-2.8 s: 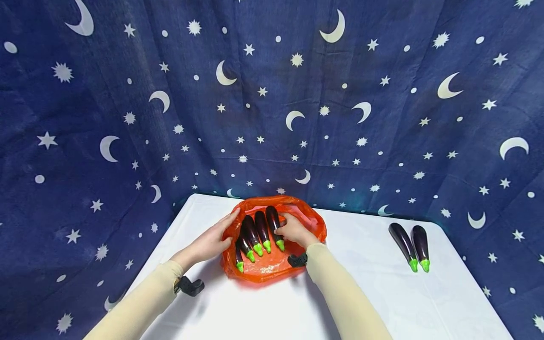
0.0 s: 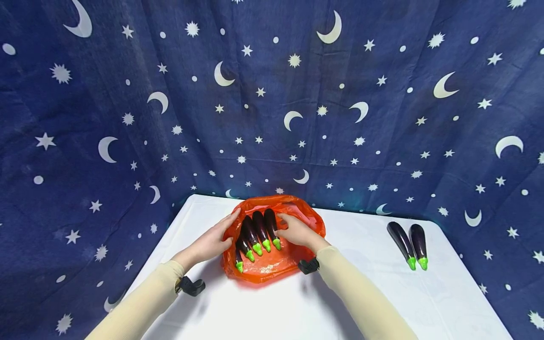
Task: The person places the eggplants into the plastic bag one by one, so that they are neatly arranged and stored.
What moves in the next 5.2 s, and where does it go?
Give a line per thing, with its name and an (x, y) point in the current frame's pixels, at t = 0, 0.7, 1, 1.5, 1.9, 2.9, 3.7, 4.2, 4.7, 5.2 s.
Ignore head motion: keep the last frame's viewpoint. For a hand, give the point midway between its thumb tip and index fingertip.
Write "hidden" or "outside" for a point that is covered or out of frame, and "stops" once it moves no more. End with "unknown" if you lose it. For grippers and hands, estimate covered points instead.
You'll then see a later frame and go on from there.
dark purple eggplant with green stem: (401, 243) (401, 243) (401, 243) (401, 243) (401, 243) (401, 242) (401, 242) (400, 242) (397, 241) (392, 234)
right hand: (277, 224) (298, 231) (320, 231) (379, 223) (407, 226) (410, 239) (409, 241) (407, 241) (406, 241) (398, 232)

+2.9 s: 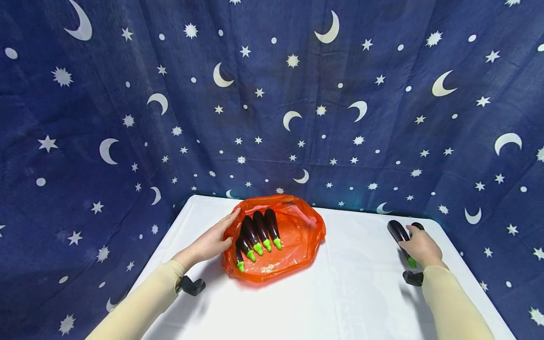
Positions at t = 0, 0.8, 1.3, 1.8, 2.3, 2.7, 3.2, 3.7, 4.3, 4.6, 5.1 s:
dark purple eggplant with green stem: (401, 241) (401, 240) (400, 240) (397, 240) (391, 233) (380, 226) (362, 221) (343, 221) (316, 227) (303, 229) (290, 226)
right hand: (410, 238) (409, 239) (408, 240) (406, 239) (398, 231) (386, 223) (367, 217) (347, 219) (320, 225) (307, 227) (293, 224)

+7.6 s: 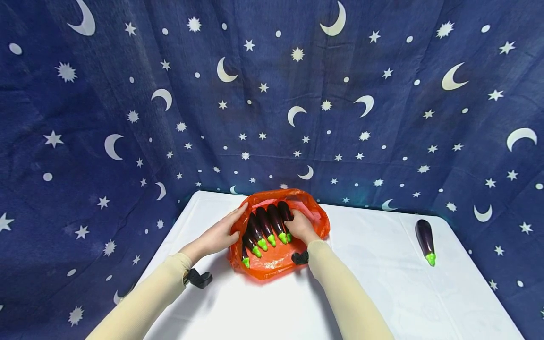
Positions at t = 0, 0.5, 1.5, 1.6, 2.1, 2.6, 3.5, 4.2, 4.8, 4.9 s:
right hand: (287, 217) (287, 218) (298, 221) (303, 220) (342, 219) (399, 221) (447, 241) (441, 245) stops

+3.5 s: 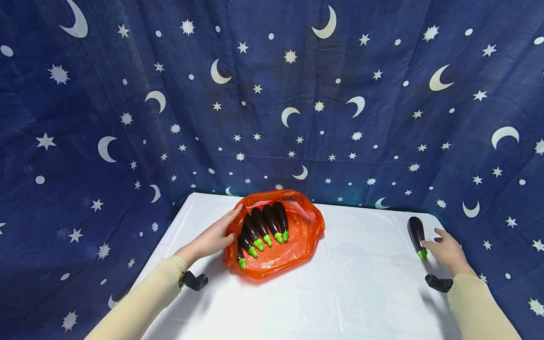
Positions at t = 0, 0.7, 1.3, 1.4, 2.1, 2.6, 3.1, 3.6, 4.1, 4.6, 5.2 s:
dark purple eggplant with green stem: (417, 236) (417, 236) (417, 236) (417, 235) (417, 235) (416, 235) (414, 236) (402, 226) (385, 219) (365, 214) (338, 221)
right hand: (438, 237) (432, 241) (429, 241) (429, 241) (428, 240) (427, 240) (426, 241) (413, 232) (394, 225) (376, 220) (351, 227)

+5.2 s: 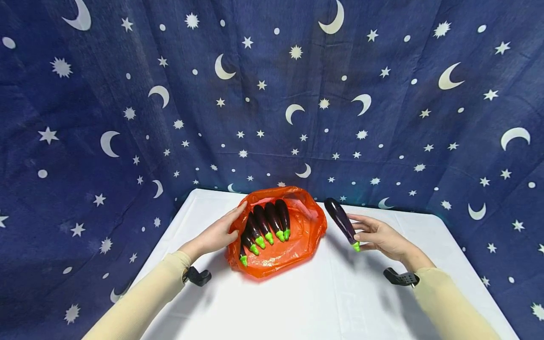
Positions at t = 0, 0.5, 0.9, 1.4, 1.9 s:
dark purple eggplant with green stem: (342, 222) (308, 222) (297, 214) stops
right hand: (354, 227) (319, 228) (305, 219) stops

